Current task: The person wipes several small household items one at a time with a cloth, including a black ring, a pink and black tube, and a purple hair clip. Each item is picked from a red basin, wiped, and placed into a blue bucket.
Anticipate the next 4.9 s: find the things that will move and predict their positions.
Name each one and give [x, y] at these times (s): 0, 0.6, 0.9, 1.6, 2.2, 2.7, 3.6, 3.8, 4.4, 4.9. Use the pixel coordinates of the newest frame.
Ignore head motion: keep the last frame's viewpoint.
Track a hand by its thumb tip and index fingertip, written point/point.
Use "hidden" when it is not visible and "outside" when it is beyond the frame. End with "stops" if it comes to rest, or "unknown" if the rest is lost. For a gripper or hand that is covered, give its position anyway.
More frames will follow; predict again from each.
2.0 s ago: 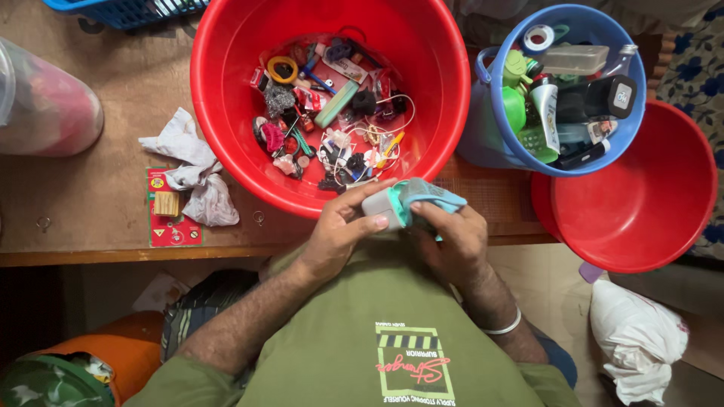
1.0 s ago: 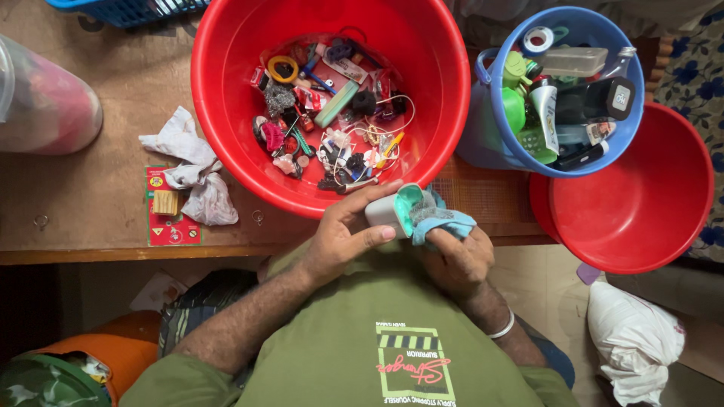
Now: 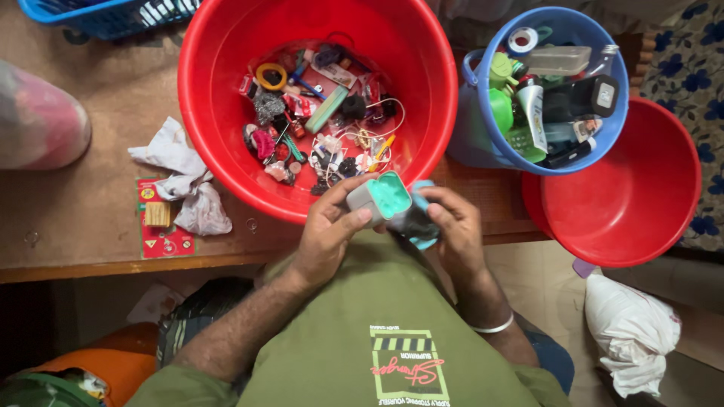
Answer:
small grey container with teal inside: [379, 198] [388, 196] [491, 124] [551, 26] [551, 26] [545, 36] [531, 37] stops
blue and grey cloth: [419, 217] [435, 204] [437, 199] [397, 209] [405, 212] [407, 210] [384, 211] [385, 211] [397, 173] [399, 179]
left hand: [366, 213]/[376, 179] [371, 212]/[371, 181] [375, 214]/[377, 186] [375, 220]/[372, 190] [369, 210]/[368, 208] [363, 207]/[365, 208] [352, 191]/[360, 181] [349, 184]/[354, 183] [231, 129]/[227, 123] [263, 149]/[262, 139]
right hand: [432, 207]/[417, 197] [381, 215]/[376, 197] [493, 138]/[475, 137] [409, 201]/[384, 186] [489, 121]/[492, 114] [538, 44]/[555, 23] [376, 212]/[362, 205] [382, 221]/[365, 204] [389, 150]/[393, 133] [391, 154]/[394, 143]

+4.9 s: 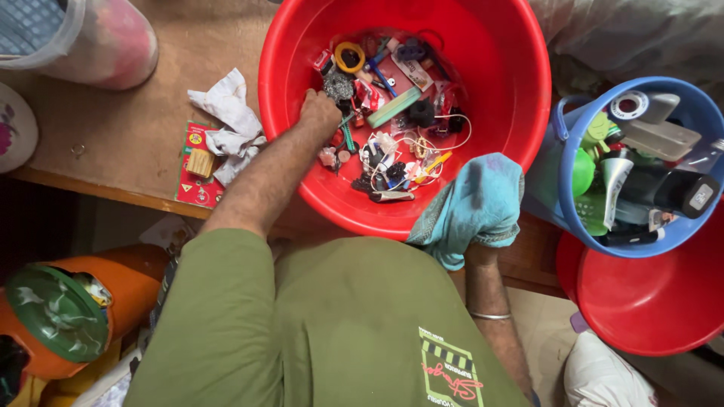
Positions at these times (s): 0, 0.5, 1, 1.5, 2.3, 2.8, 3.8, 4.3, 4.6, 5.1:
blue and grey cloth: [472, 208] [460, 214] [430, 202] [421, 214] [425, 208] [435, 211] [435, 214] [429, 210] stops
black ring with flat base: hidden hidden hidden hidden [381, 154] [409, 191] [414, 187] [409, 185] [408, 182] [414, 185]
pink fabric flower hair clip: [328, 126] [346, 127] [372, 159] [356, 155] stops
left hand: [327, 128]/[328, 117] [339, 138]/[336, 115] [363, 170]/[356, 150] [338, 144]/[336, 138] [359, 153]/[369, 163] [402, 190]/[406, 198] [400, 188]/[406, 195] [404, 194]/[406, 194] [399, 191]/[404, 190] [406, 191]/[410, 196]
right hand: [475, 182]/[478, 171] [460, 179]/[457, 174] [406, 192]/[420, 172] [399, 208]/[412, 182] [401, 194]/[404, 176] [429, 183]/[422, 169] [431, 186]/[428, 173] [411, 193]/[413, 178] [417, 186]/[418, 168] [425, 185]/[426, 170]

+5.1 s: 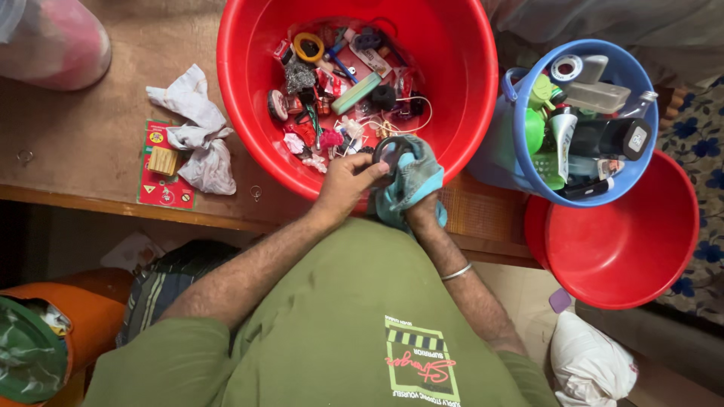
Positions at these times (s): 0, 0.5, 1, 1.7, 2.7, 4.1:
blue and grey cloth: [409, 181] [431, 211] [407, 217] [436, 234] [384, 207] [388, 222]
black ring with flat base: [390, 159] [383, 164] [386, 167] [372, 159] [381, 162] [383, 166]
left hand: [383, 166]/[388, 171] [361, 142]/[373, 157] [373, 138]/[380, 157] [352, 126]/[375, 139] [348, 136]/[371, 146] [362, 141]/[384, 144]
right hand: [401, 158]/[400, 144] [406, 189]/[411, 181] [379, 210]/[379, 194] [467, 213]/[467, 212] [382, 193]/[383, 180] [383, 205]/[383, 195]

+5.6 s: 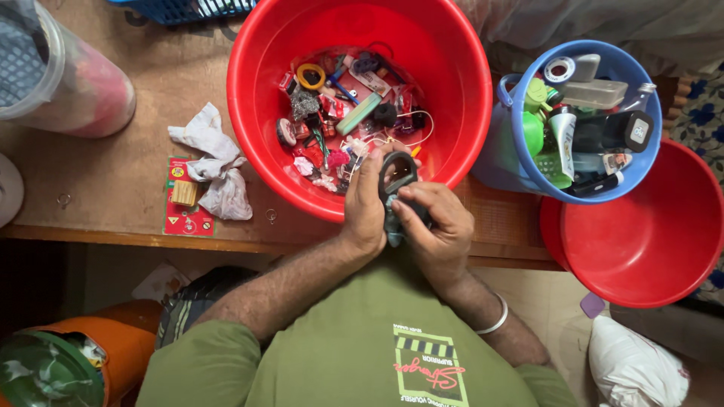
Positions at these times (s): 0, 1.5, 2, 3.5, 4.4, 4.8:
blue and grey cloth: [397, 219] [406, 220] [420, 205] [380, 206] [417, 214] [455, 205]
black ring with flat base: [397, 177] [387, 180] [390, 171] [371, 190] [396, 186] [399, 174]
left hand: [368, 152]/[401, 154] [356, 151]/[383, 168] [350, 145]/[390, 161] [367, 168]/[377, 178] [387, 165]/[398, 169] [381, 159]/[401, 147]
right hand: [398, 204]/[405, 192] [417, 198]/[419, 188] [420, 185]/[428, 179] [381, 193]/[384, 184] [417, 200]/[426, 192] [489, 175]/[489, 173]

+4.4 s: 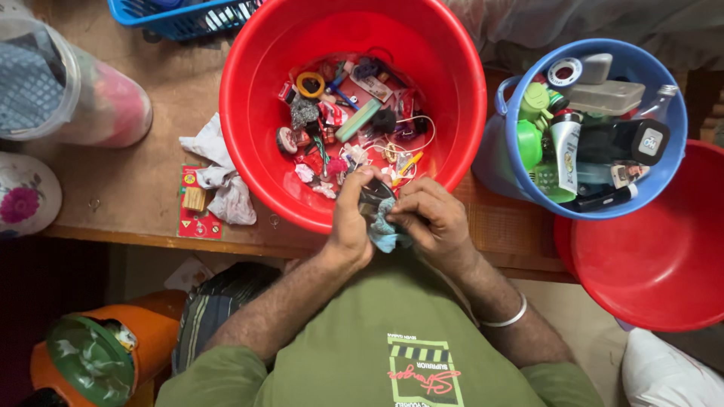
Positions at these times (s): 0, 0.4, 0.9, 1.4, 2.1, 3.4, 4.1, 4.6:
blue and grey cloth: [386, 227] [423, 220] [394, 229] [388, 236] [409, 244] [430, 224] [421, 244] [401, 230]
black ring with flat base: [374, 197] [366, 188] [368, 207] [382, 207] [397, 211] [400, 219] [402, 213] [385, 200]
left hand: [365, 175]/[377, 178] [344, 173]/[369, 159] [329, 195]/[380, 157] [359, 184]/[395, 175] [378, 184]/[409, 183] [364, 188]/[412, 173] [392, 184]/[417, 184] [362, 176]/[404, 168]
right hand: [387, 213]/[394, 206] [457, 190]/[459, 187] [400, 219]/[401, 207] [400, 218]/[399, 208] [415, 221]/[415, 215] [419, 200]/[425, 195] [410, 196]/[420, 190] [400, 226]/[399, 197]

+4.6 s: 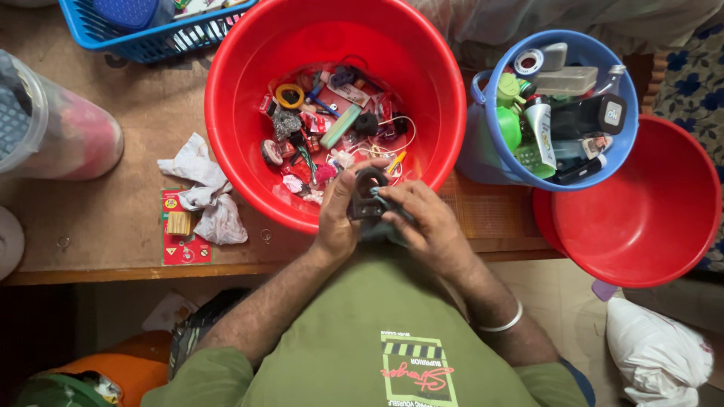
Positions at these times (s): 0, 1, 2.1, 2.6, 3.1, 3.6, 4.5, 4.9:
blue and grey cloth: [388, 220] [378, 229] [432, 222] [429, 224] [395, 229] [374, 232] [391, 243] [400, 233]
black ring with flat base: [369, 193] [366, 204] [365, 204] [364, 204] [362, 199] [362, 210] [376, 207] [361, 229]
left hand: [344, 172]/[383, 161] [338, 202]/[385, 176] [343, 190]/[379, 180] [339, 187]/[378, 179] [327, 190]/[380, 172] [340, 208]/[376, 183] [373, 259]/[374, 169] [333, 198]/[382, 202]
right hand: [386, 217]/[382, 189] [382, 208]/[382, 194] [378, 214]/[374, 203] [366, 230]/[363, 222] [402, 202]/[400, 190] [379, 214]/[372, 207] [400, 231]/[391, 224] [412, 228]/[409, 219]

